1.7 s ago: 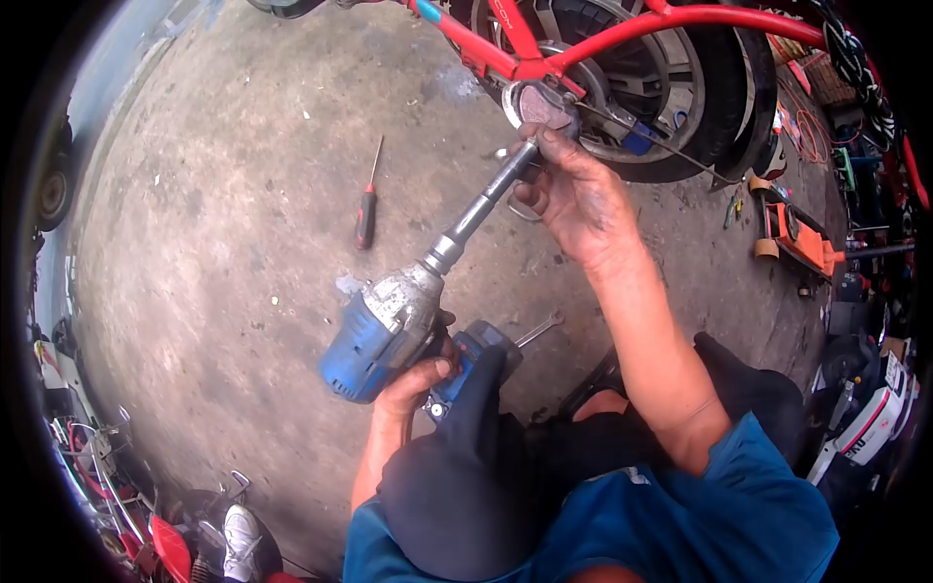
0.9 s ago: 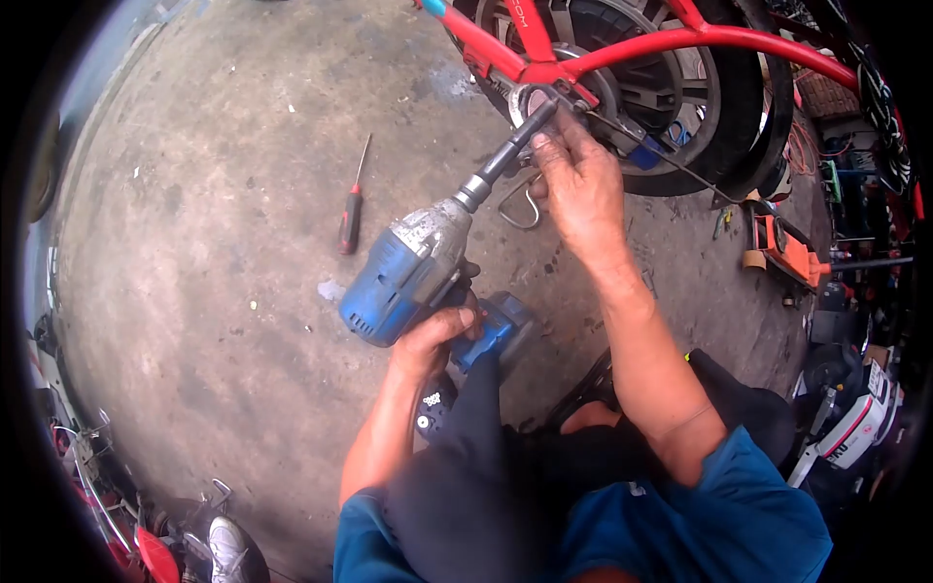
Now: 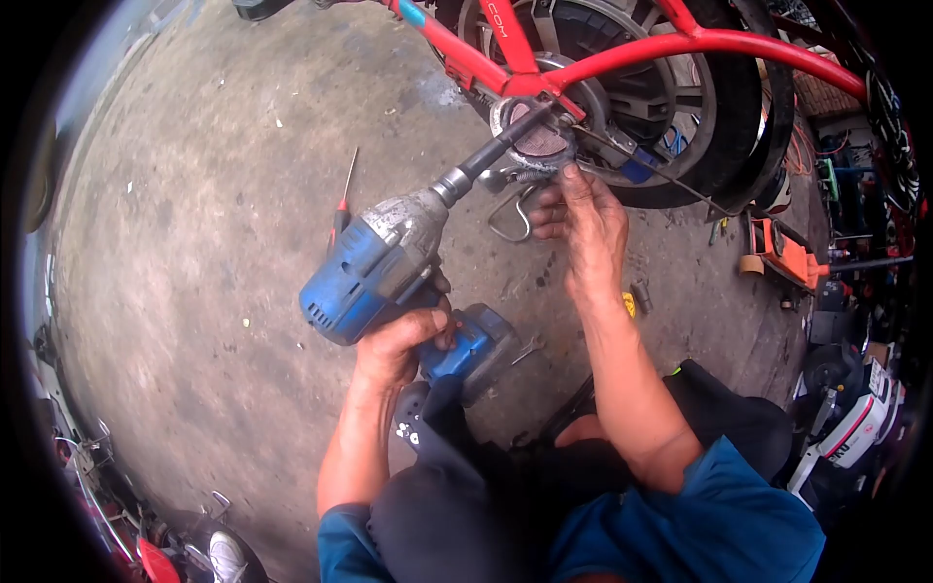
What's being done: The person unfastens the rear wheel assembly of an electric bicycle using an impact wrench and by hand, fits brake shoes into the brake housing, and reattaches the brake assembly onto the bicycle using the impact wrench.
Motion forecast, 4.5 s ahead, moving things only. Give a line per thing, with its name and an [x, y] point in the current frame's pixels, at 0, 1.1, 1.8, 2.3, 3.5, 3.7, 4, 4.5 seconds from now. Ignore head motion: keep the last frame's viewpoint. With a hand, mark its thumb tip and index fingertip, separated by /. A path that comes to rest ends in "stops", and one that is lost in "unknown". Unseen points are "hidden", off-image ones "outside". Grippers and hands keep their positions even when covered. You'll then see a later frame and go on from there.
blue cordless impact wrench with long socket: [389, 255] [399, 265] [395, 306] [398, 298] [444, 280] [435, 275] stops
left hand: [442, 324]/[443, 277] [449, 336]/[455, 284] [439, 364]/[449, 315] [436, 354]/[449, 306] [475, 332]/[462, 300] [461, 324]/[446, 296] [467, 319]/[446, 286] [478, 338]/[436, 259]
right hand: [569, 169]/[558, 180] [559, 130]/[557, 102] [548, 116]/[536, 97] [542, 117]/[523, 93] [546, 168]/[500, 179] [542, 166]/[500, 176] [548, 164]/[500, 172] [556, 160]/[509, 166]

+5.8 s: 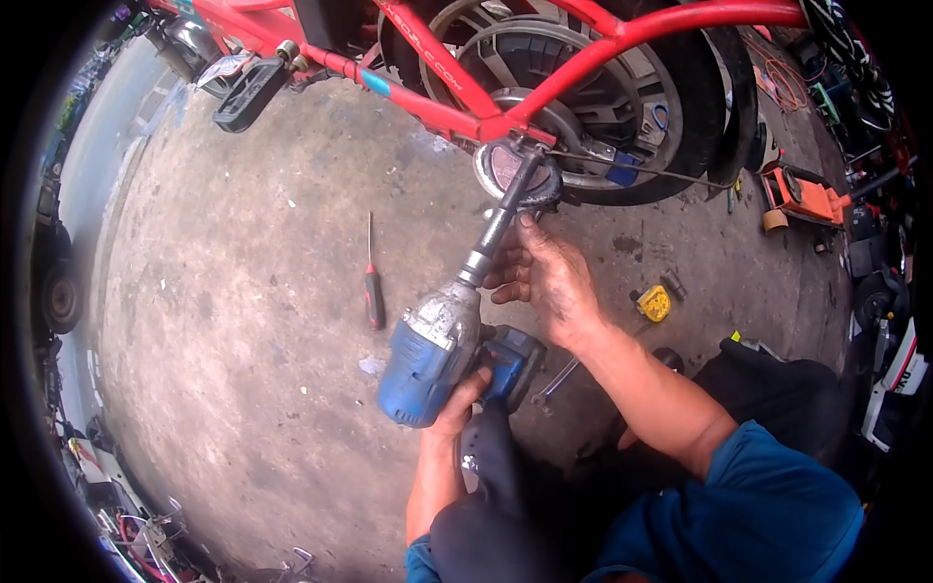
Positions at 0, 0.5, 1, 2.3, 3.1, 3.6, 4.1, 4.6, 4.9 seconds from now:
blue cordless impact wrench with long socket: [439, 335] [421, 316] [425, 314] [422, 319] [422, 319] [428, 323] [428, 339] [419, 330] [415, 328]
left hand: [489, 370]/[474, 325] [470, 360]/[457, 302] [475, 356]/[466, 301] [471, 338]/[459, 313] [479, 356]/[469, 315] [488, 354]/[475, 314] [483, 361]/[462, 325] [481, 352]/[454, 322] [470, 340]/[434, 317]
right hand: [530, 217]/[501, 242] [565, 199]/[572, 200] [535, 185]/[512, 195] [532, 177]/[513, 172] stops

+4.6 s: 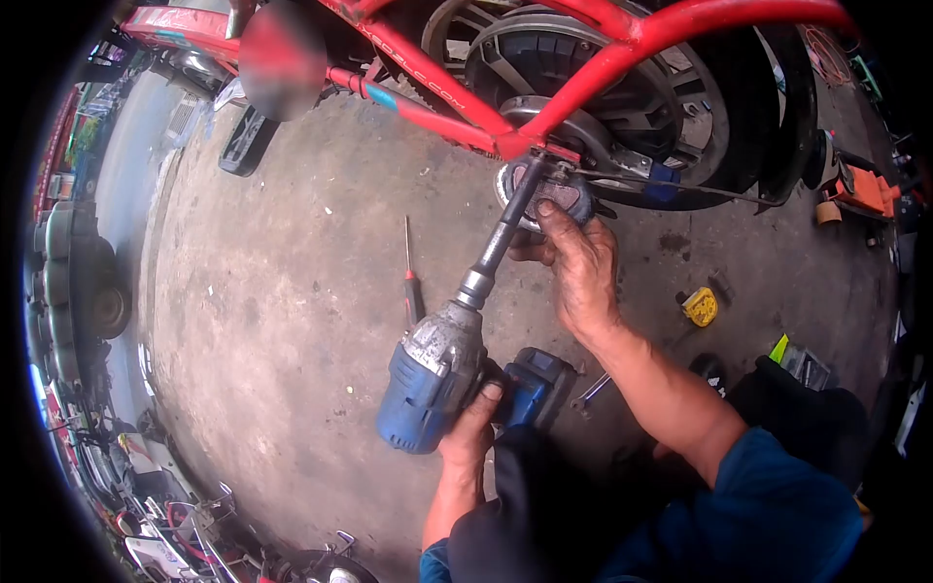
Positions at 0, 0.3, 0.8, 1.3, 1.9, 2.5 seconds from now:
blue cordless impact wrench with long socket: [437, 364] [435, 361] [443, 365] [450, 355] [470, 370] [472, 371]
left hand: [497, 389]/[473, 354] [488, 374]/[456, 346] [505, 400]/[490, 358] [513, 393]/[501, 346] [528, 405]/[523, 356] [534, 407]/[524, 367]
right hand: [548, 206]/[530, 193] [551, 207]/[534, 195] [551, 204]/[535, 195] [548, 204]/[533, 192] [541, 245]/[499, 257] [553, 236]/[489, 245]

